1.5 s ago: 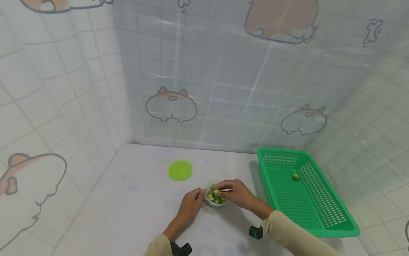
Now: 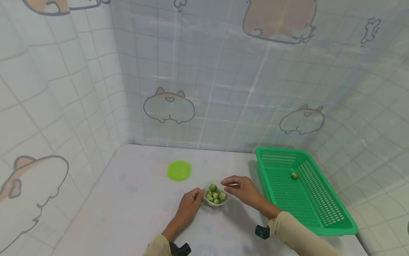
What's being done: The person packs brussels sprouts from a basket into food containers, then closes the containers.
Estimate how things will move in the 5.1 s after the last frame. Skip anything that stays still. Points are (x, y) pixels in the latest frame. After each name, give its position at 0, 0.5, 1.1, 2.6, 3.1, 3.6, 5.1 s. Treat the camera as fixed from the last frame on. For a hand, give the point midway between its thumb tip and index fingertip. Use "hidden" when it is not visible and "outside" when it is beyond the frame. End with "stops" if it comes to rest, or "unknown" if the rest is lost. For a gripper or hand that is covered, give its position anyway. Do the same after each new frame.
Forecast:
light green brussels sprout: (294, 176) (294, 176) hidden (294, 174) (294, 175) (290, 172) (263, 164)
right hand: (218, 188) (238, 179) (266, 169) (290, 175) (290, 175) (286, 172) (260, 165)

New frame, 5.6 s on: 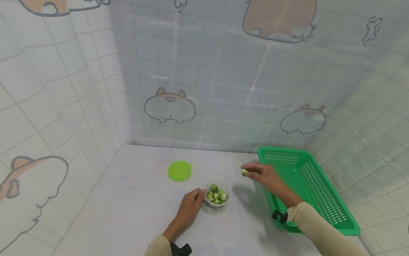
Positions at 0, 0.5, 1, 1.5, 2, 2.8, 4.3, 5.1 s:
light green brussels sprout: (245, 171) (226, 180) (213, 189) (210, 191) (211, 191) (212, 191) hidden hidden
left hand: (199, 198) (199, 197) (198, 196) (199, 196) (198, 196) (195, 194) (160, 169) (163, 168)
right hand: (239, 173) (220, 182) (206, 190) (204, 193) (206, 192) (208, 182) (188, 174) (188, 173)

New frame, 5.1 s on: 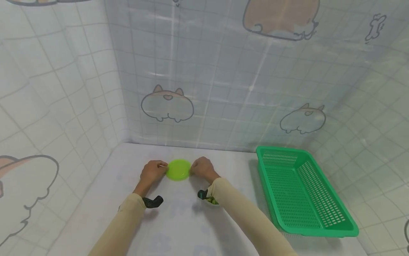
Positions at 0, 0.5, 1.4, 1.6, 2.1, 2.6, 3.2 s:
round lime-green lid: (179, 169) (187, 168) (216, 190) (216, 191) stops
left hand: (160, 168) (168, 167) (197, 190) (198, 191) (196, 193) stops
right hand: (185, 173) (193, 169) (224, 191) (224, 194) (222, 194) (220, 196) (222, 198)

